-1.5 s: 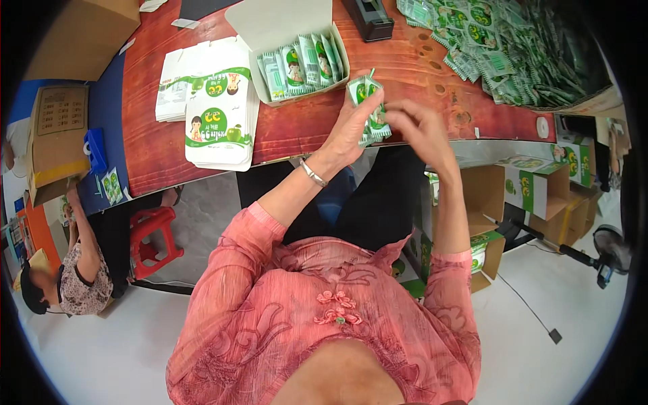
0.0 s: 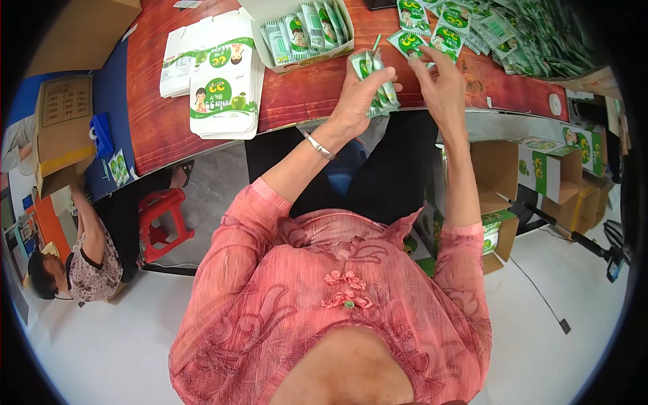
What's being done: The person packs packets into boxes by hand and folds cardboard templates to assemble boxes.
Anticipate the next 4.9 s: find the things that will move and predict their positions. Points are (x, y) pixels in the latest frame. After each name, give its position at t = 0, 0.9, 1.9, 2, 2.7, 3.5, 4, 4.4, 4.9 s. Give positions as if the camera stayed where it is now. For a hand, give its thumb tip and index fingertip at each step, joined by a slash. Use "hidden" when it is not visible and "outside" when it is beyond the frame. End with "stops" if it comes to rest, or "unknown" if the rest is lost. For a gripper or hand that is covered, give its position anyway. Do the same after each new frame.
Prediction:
bunch of green and white packets: (375, 83) (378, 84) (369, 81) (368, 81) (335, 108) (298, 272) (318, 281) (303, 294) (290, 252)
green and white packet: (408, 44) (389, 80) hidden hidden hidden hidden hidden hidden hidden
green and white packet: (446, 44) (451, 39) (380, 76) (380, 76) hidden hidden hidden hidden hidden
green and white packet: (412, 14) (412, 14) (417, 32) (407, 41) (356, 104) hidden hidden hidden hidden
left hand: (393, 72)/(375, 54) (392, 74)/(389, 65) (389, 75)/(373, 56) (387, 74)/(371, 55) (350, 108)/(341, 71) (160, 268)/(177, 331) (95, 255)/(108, 307) (66, 269)/(76, 303) (110, 262)/(98, 199)
right hand: (419, 59)/(418, 53) (446, 52)/(453, 50) (415, 48)/(419, 47) (412, 58)/(415, 56) (421, 99)/(421, 96) (438, 152)/(410, 90) (458, 119)/(438, 80) (455, 77)/(440, 57) (473, 76)/(458, 64)

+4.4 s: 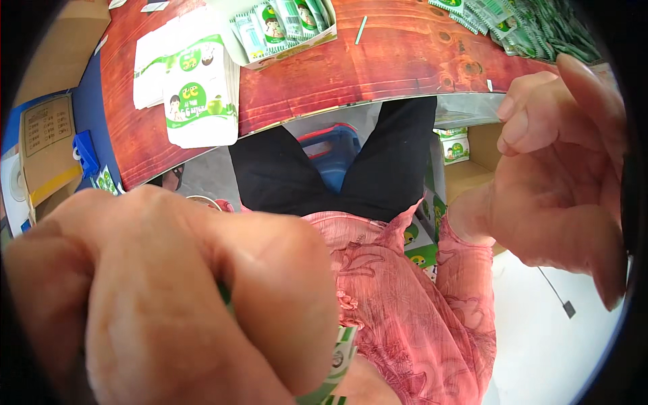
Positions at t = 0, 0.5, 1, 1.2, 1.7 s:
bunch of green and white packets: (294, 354) (261, 371) (357, 81) (366, 69) (368, 65)
green and white packet: hidden hidden (396, 74) (424, 71) (419, 67)
left hand: (67, 372)/(86, 396) (99, 400)/(62, 359) (376, 73)/(368, 37) (379, 57)/(378, 43) (392, 57)/(378, 43)
right hand: (470, 75)/(447, 46) (493, 74)/(471, 55) (432, 2)/outside (428, 8)/outside (414, 71)/(430, 50)

